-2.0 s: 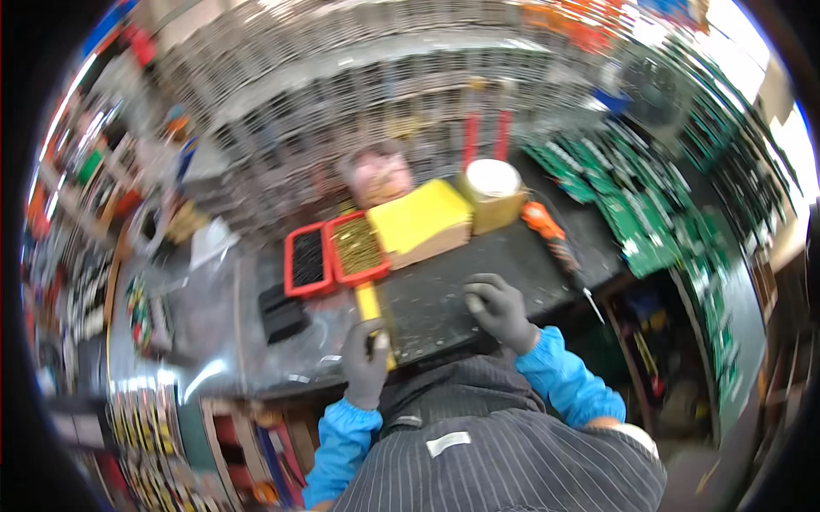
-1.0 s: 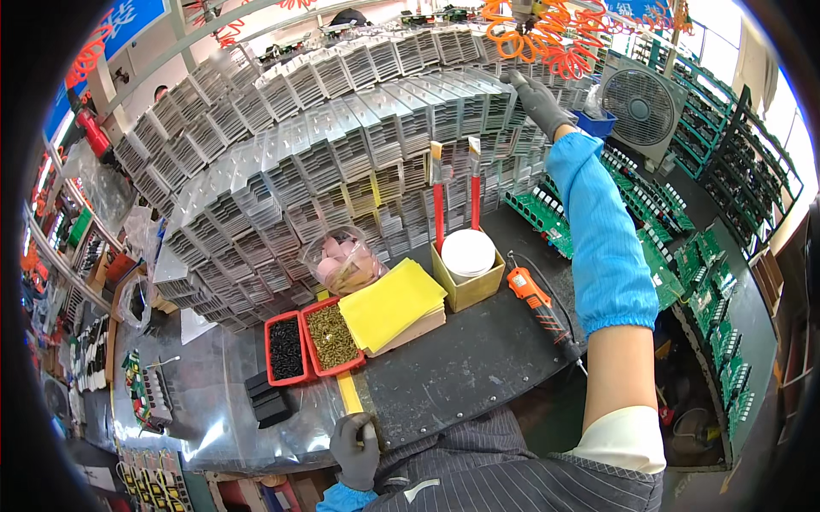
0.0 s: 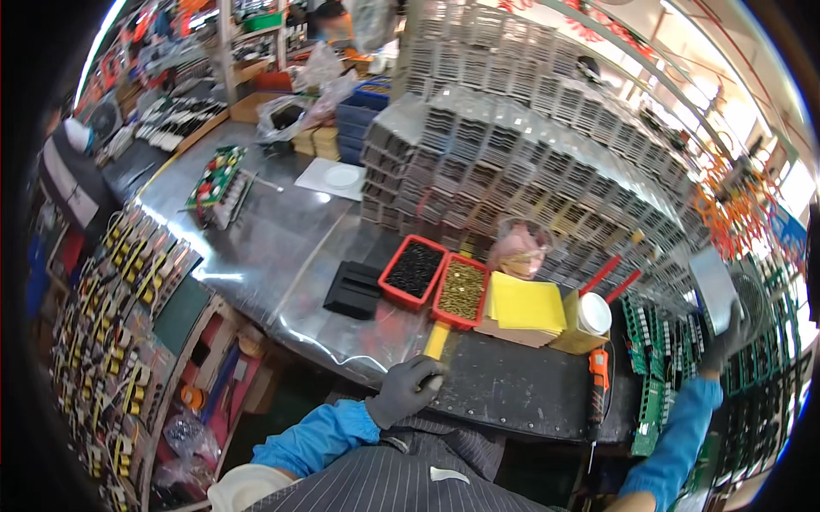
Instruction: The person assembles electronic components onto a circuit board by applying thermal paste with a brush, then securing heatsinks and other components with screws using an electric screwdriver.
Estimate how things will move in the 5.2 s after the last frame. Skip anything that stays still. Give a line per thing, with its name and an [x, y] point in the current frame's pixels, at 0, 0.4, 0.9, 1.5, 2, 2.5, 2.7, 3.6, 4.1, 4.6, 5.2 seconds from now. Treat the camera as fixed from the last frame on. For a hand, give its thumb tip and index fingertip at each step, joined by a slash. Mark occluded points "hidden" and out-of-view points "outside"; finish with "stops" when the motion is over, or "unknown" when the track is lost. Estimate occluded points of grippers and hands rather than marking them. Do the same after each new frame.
aluminum heatsink: [711, 287] [560, 378] [507, 371] [511, 361] [511, 357] [505, 359] [506, 359] [514, 357] stops
aluminum heatsink: [717, 293] [553, 401] [490, 384] [487, 387] [492, 397] [494, 404] [495, 403] [493, 393] [489, 394] [491, 394] [492, 401]
left hand: [439, 380]/[442, 369] [496, 412]/[499, 364] [456, 396]/[446, 351] [456, 392]/[449, 344] [464, 411]/[459, 344] [464, 416]/[456, 352] [466, 414]/[457, 356] [466, 404]/[462, 351] [449, 403]/[444, 354] [451, 403]/[448, 366] [446, 412]/[442, 376]
right hand: [732, 307]/[737, 299] [590, 405]/[597, 381] [507, 407]/[532, 365] [498, 407]/[538, 372] [502, 415]/[544, 373] [505, 420]/[544, 381] [504, 420]/[541, 380] [499, 410]/[544, 373] [503, 415]/[544, 379] [506, 414]/[527, 395] [508, 419]/[531, 400]

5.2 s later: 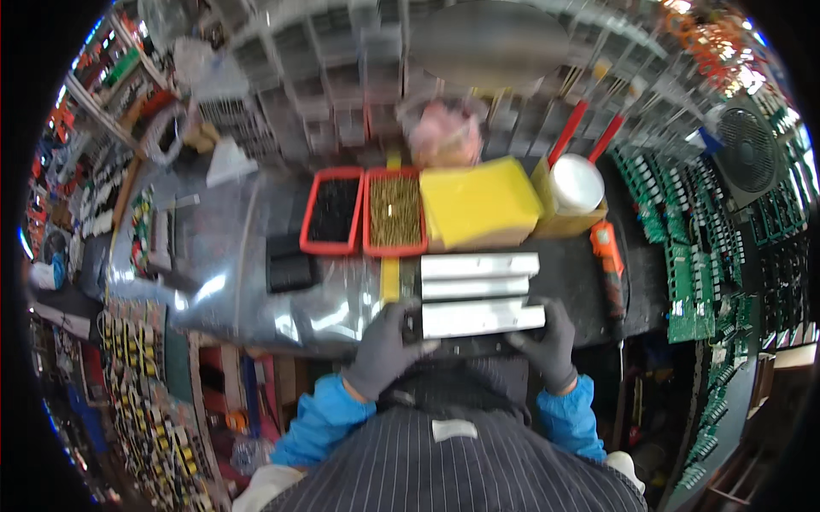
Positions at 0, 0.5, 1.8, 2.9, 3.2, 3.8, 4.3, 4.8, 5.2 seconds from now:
green circuit board with yellow transformers and wires: hidden hidden hidden [135, 374] [135, 374] [144, 328] [129, 334] [413, 341] [505, 304]
stack of yellow sheets: [479, 201] [479, 201] [497, 189] [481, 186] stops
left hand: [434, 346]/[415, 308] [444, 347]/[426, 317] [464, 224]/[476, 161] [287, 342]/[273, 325] [150, 336]/[140, 328] [154, 338]/[144, 324] [134, 340]/[120, 326] [366, 318]/[367, 255] [481, 301]/[484, 246]
right hand: [510, 333]/[530, 305] [516, 335]/[543, 303] [524, 321]/[544, 294] [544, 292]/[564, 267] [543, 296]/[561, 268] [547, 297]/[564, 269] [551, 290]/[563, 266] [543, 318]/[562, 292] [615, 336]/[630, 319]

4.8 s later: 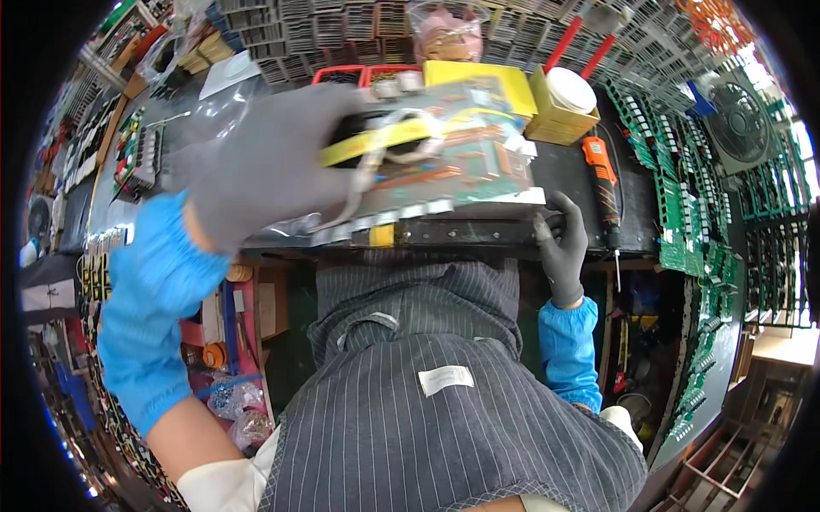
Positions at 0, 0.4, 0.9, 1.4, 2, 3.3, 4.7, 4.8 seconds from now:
green circuit board with yellow transformers and wires: [416, 151] [501, 173] [475, 173] [448, 176] [450, 175] [455, 216] [480, 180] [478, 180]
left hand: [358, 175]/[364, 109] [473, 181]/[475, 133] [293, 154]/[301, 133] [308, 201]/[322, 214] [293, 198]/[303, 187] [306, 216]/[309, 215] [426, 171]/[418, 149] [419, 162]/[412, 157]
right hand: [534, 221]/[552, 196] [607, 246]/[621, 228] [567, 146]/[553, 119] [320, 187]/[333, 181] [319, 185]/[337, 172] [336, 209]/[335, 194] [481, 191]/[461, 143] [481, 191]/[464, 143]

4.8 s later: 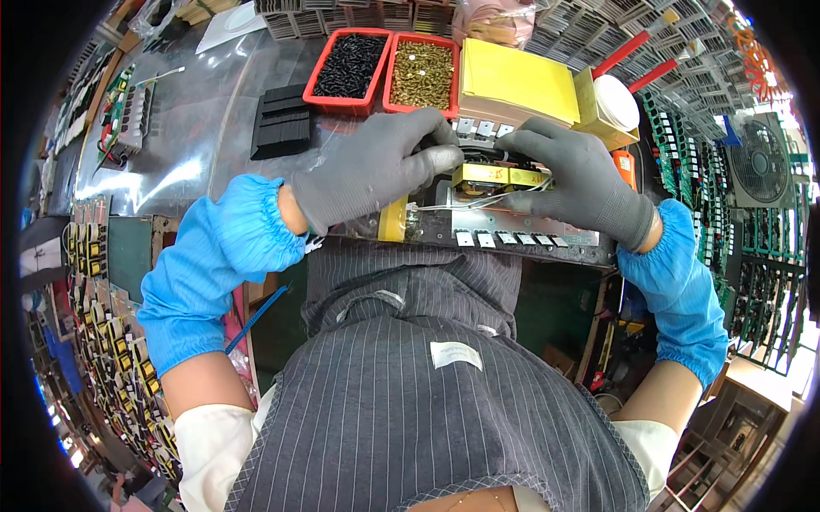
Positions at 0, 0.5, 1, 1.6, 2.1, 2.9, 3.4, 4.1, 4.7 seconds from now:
green circuit board with yellow transformers and wires: [512, 188] [510, 186] [513, 186] [519, 188] [526, 192] [505, 189] [616, 179] [564, 175] [566, 175]
left hand: [454, 159]/[444, 148] [463, 133]/[451, 161] [460, 187]/[455, 139] [456, 189]/[479, 134] [429, 221]/[443, 202] [403, 177]/[434, 125] [488, 106]/[556, 27] [430, 171]/[438, 146] [438, 178]/[441, 155]
right hand: [513, 201]/[504, 145] [515, 200]/[507, 145] [518, 194]/[508, 143] [538, 208]/[522, 126] [578, 154]/[574, 131] [590, 206]/[572, 181] [667, 263]/[677, 235] [639, 196]/[619, 177] [644, 187]/[618, 172]

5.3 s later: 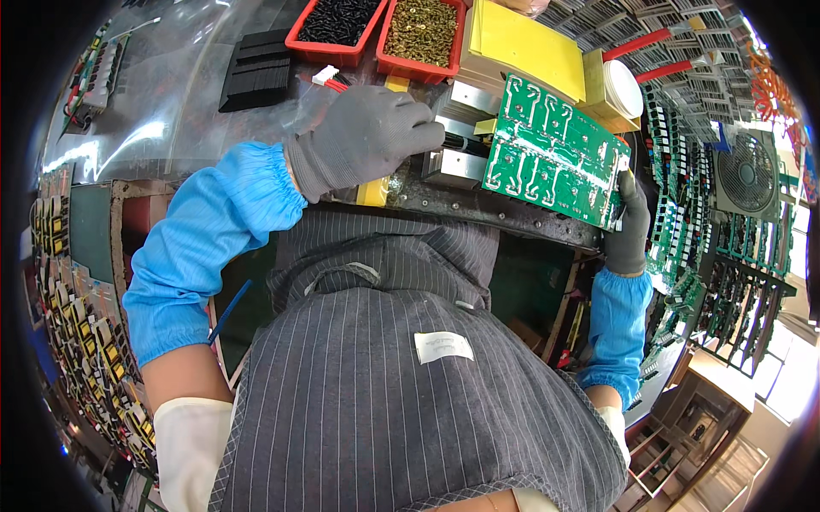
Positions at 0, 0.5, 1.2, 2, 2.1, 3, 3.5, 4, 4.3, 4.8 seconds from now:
green circuit board with yellow transformers and wires: [556, 151] [542, 151] [539, 152] [532, 157] [533, 158] [546, 166] [539, 161] [536, 154] [534, 158] [542, 159]
left hand: [398, 145]/[427, 133] [416, 144]/[430, 125] [438, 170]/[465, 138] [409, 176]/[453, 131] [408, 173]/[439, 133] [444, 163]/[419, 165] [421, 172]/[425, 151] [474, 193]/[491, 118] [459, 208]/[483, 137] [431, 182]/[498, 142]
right hand: [629, 173]/[602, 161] [610, 176]/[593, 167] [591, 175]/[578, 155] [592, 187]/[576, 167] [593, 190]/[581, 171] [605, 193]/[592, 179] [599, 190]/[591, 173] [588, 175]/[575, 155] [584, 172]/[569, 155] [590, 176]/[577, 156]

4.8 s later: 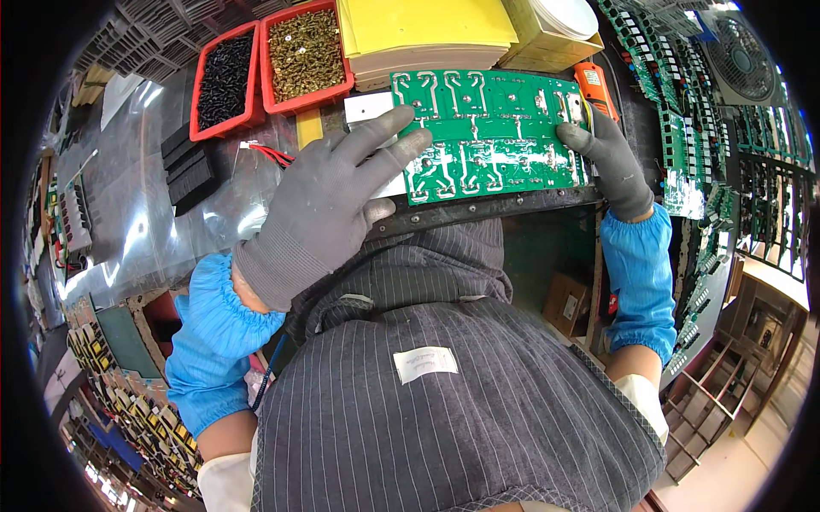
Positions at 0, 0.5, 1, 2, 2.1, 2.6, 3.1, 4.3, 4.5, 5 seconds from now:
left hand: [381, 205]/[429, 137] [371, 207]/[416, 143] [373, 200]/[414, 141] [333, 125]/[329, 75] [299, 90]/[299, 56] [333, 78]/[334, 38] [320, 81]/[321, 47] [319, 82]/[314, 49] [320, 81]/[315, 47] [316, 68]/[314, 51]
right hand: [563, 126]/[545, 103] [554, 125]/[537, 102] [547, 125]/[532, 108] [645, 140]/[644, 127] [620, 138]/[619, 128] [676, 172]/[674, 160] [600, 162]/[613, 137] [588, 162]/[608, 134] unknown

